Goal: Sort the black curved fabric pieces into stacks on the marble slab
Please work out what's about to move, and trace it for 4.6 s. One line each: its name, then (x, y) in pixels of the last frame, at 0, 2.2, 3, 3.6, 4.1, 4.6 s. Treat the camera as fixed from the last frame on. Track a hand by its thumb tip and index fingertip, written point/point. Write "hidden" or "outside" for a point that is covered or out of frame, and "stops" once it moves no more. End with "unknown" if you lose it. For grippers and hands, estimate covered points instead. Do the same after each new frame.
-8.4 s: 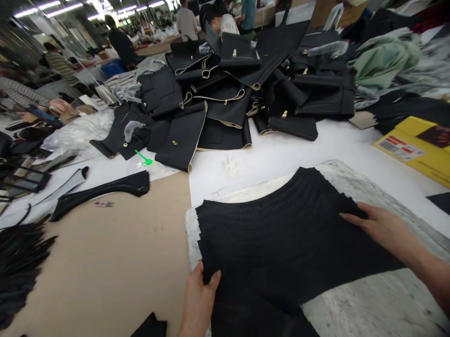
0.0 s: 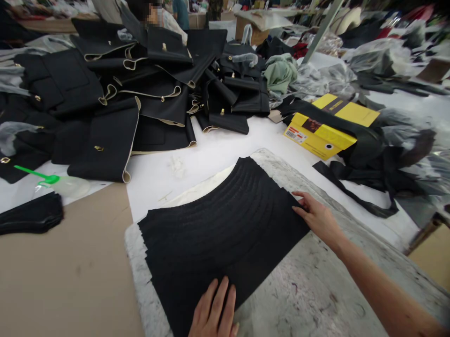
fanned stack of black curved fabric pieces: (221, 239) (218, 240) (225, 238) (236, 239) (234, 238) (227, 243)
right hand: (295, 208)/(292, 196) (293, 208)/(294, 199) (277, 231)/(278, 218) (272, 237)/(279, 215) (279, 237)/(288, 211) (280, 247)/(291, 225)

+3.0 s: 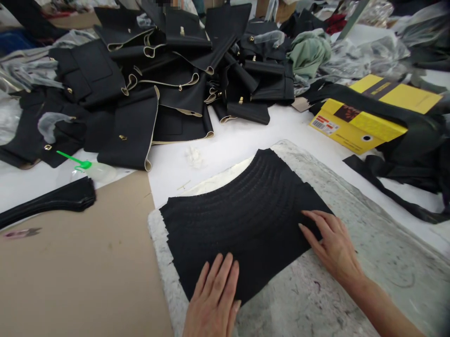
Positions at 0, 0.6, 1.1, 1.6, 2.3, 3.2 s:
fanned stack of black curved fabric pieces: (243, 229) (253, 231) (252, 230) (247, 234) (244, 237) (233, 237)
left hand: (226, 293)/(234, 267) (232, 325)/(228, 281) (206, 310)/(208, 281) (175, 279)/(176, 274) (181, 276)/(180, 281) (202, 301)/(206, 282)
right hand: (302, 227)/(302, 213) (296, 233)/(303, 210) (304, 233)/(314, 206) (306, 243)/(318, 221) (325, 274)/(334, 253) (327, 283)/(335, 264)

